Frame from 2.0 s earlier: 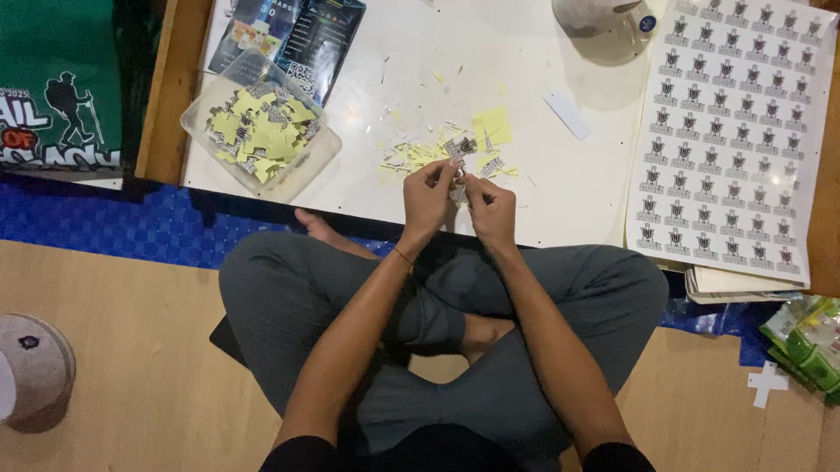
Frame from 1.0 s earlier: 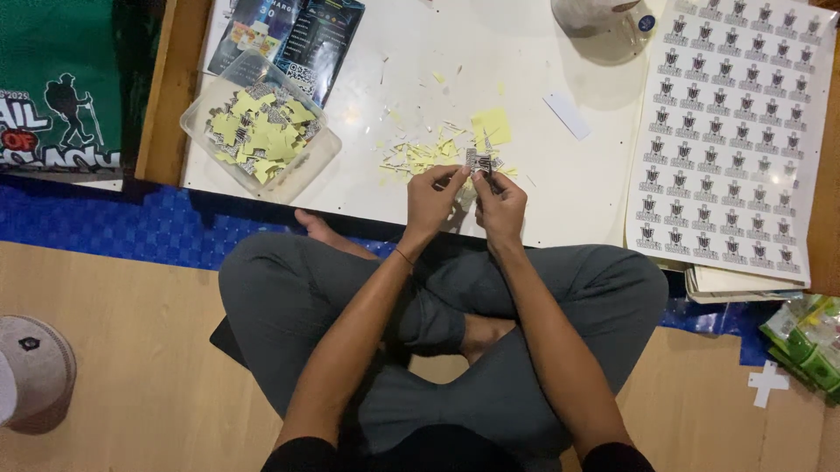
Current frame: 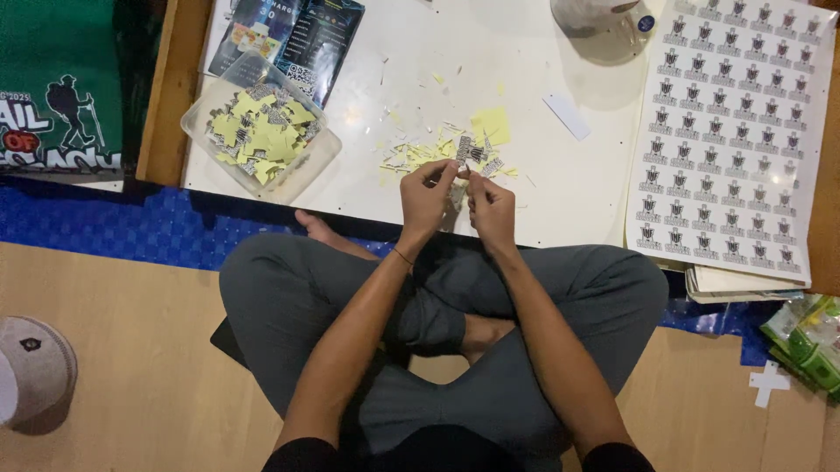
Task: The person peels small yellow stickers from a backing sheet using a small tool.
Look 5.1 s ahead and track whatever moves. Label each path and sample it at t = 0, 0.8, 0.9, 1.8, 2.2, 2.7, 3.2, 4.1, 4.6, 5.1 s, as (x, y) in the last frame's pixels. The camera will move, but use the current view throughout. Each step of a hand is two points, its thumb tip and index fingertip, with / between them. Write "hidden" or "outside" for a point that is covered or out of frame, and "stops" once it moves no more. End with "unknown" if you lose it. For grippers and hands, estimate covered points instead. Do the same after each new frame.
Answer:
small black thread snips: (478, 187) (477, 190) (478, 189) (484, 191) (504, 173) (499, 175) (502, 171) (496, 183) stops
trimmed logo sticker with yellow backing: (469, 152) (474, 156) (474, 154) (469, 151) (482, 163) (475, 166) (473, 164) (465, 170) stops
left hand: (456, 164)/(456, 161) (458, 166)/(457, 166) (460, 166)/(458, 164) (458, 165)/(456, 163) (473, 176)/(470, 173) (473, 175)/(469, 172) (468, 171)/(465, 171) (465, 172)/(463, 182) stops
right hand: (475, 173)/(461, 189) (467, 171)/(457, 190) (468, 173)/(458, 191) (473, 175)/(462, 183) (492, 169)/(488, 170) (488, 167)/(486, 172) (489, 166)/(487, 178) (484, 170)/(479, 179) (481, 165)/(486, 202) (484, 166)/(473, 188)

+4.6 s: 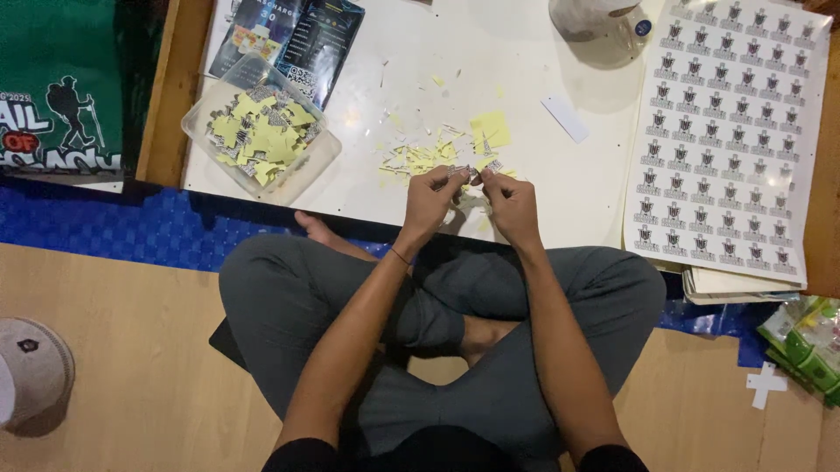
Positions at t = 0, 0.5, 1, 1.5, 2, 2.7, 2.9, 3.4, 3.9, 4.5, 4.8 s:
trimmed logo sticker with yellow backing: (466, 173) (466, 172) (463, 172) (463, 172) (462, 169) (474, 160) (462, 149) stops
left hand: (464, 173)/(464, 184) (464, 170)/(462, 183) (460, 168)/(461, 182) (460, 169)/(462, 183) (469, 177)/(466, 182) (469, 172)/(469, 171) (460, 163)/(459, 163) (464, 167)/(462, 168) (461, 169)/(461, 173) stops
right hand: (482, 167)/(486, 204) (484, 168)/(473, 190) (481, 169)/(471, 192) (478, 172)/(469, 190) (478, 176)/(478, 181) (478, 176)/(478, 184) (482, 173)/(472, 193) (470, 174)/(465, 193) (468, 174)/(468, 202) stops

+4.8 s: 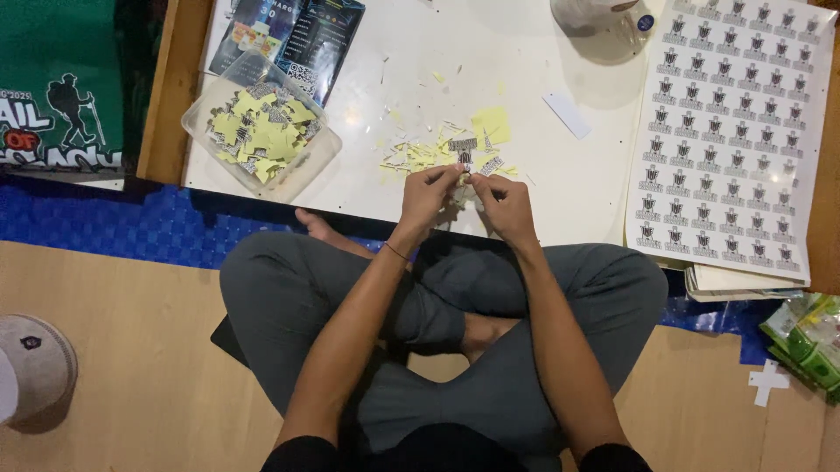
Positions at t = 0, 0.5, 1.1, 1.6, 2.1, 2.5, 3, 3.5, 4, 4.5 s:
small black thread snips: (490, 190) (489, 185) (489, 184) (495, 184) (530, 194) (545, 206) (521, 184) (501, 179) (500, 179) (512, 176)
trimmed logo sticker with yellow backing: (463, 149) (467, 153) (470, 156) (457, 148) (386, 85) hidden hidden hidden hidden hidden
left hand: (459, 168)/(461, 173) (465, 170)/(467, 177) (467, 173)/(469, 182) (454, 163)/(453, 164) (394, 107)/(388, 104) (329, 66)/(334, 70) (461, 159)/(462, 148) (473, 196)/(473, 190) (470, 188)/(466, 186) (472, 184)/(469, 182)
right hand: (468, 172)/(471, 199) (472, 176)/(476, 166) (478, 181)/(482, 167) (478, 174)/(482, 171) (518, 184)/(522, 180) (534, 194)/(536, 192) (510, 175)/(515, 174) (488, 185)/(503, 167) (489, 183)/(498, 170) (500, 174)/(504, 164)

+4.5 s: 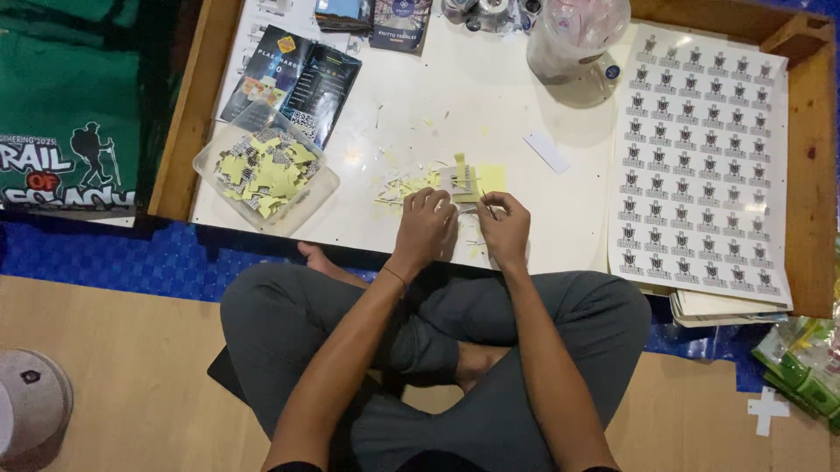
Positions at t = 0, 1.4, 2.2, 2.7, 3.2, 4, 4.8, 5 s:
small black thread snips: (491, 207) (506, 199) (494, 203) (474, 212) (457, 211) stops
square logo sticker with yellow backing: (458, 184) (481, 171) (452, 189) (446, 190) (430, 179) (440, 182) stops
left hand: (454, 215)/(452, 213) (468, 209)/(471, 205) (459, 203)/(460, 190) (451, 199)/(454, 177) (441, 188)/(439, 171) (451, 194)/(448, 174) stops
right hand: (480, 205)/(484, 196) (486, 191)/(487, 196) (472, 197)/(474, 202) (454, 203)/(455, 221) (458, 208)/(441, 210) (459, 203)/(449, 220) stops

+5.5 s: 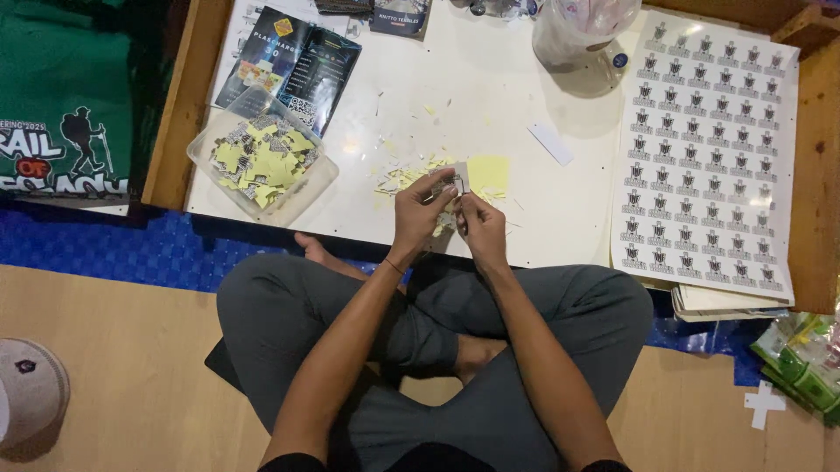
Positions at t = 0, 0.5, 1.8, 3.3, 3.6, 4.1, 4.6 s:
small black thread snips: (463, 206) (463, 205) (473, 199) (502, 197) (506, 196) (500, 199) (465, 208)
square logo sticker with yellow backing: (454, 180) (455, 181) (464, 192) (466, 191) (473, 203) (470, 209) (449, 183)
left hand: (455, 188)/(452, 166) (458, 189)/(453, 167) (472, 202)/(469, 179) (458, 193)/(461, 178) (477, 213)/(474, 196) (473, 210)/(474, 191) (454, 190)/(450, 170)
right hand: (465, 194)/(452, 209) (467, 194)/(455, 214) (477, 189)/(472, 181) (475, 191)/(479, 192) (484, 187)/(485, 189) (477, 188)/(478, 190) (472, 192)/(455, 208)

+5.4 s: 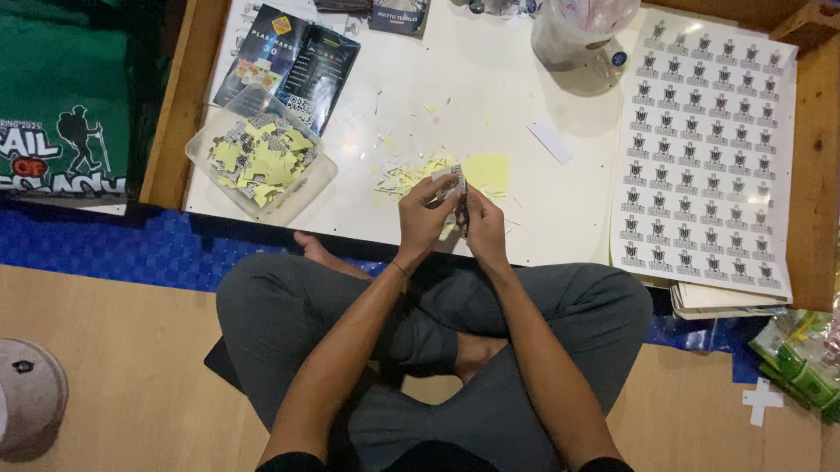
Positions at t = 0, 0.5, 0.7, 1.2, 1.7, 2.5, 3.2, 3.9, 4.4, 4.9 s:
square logo sticker with yellow backing: (450, 184) (448, 183) (448, 184) (448, 184) (449, 184) (451, 184) (449, 184) (466, 192) stops

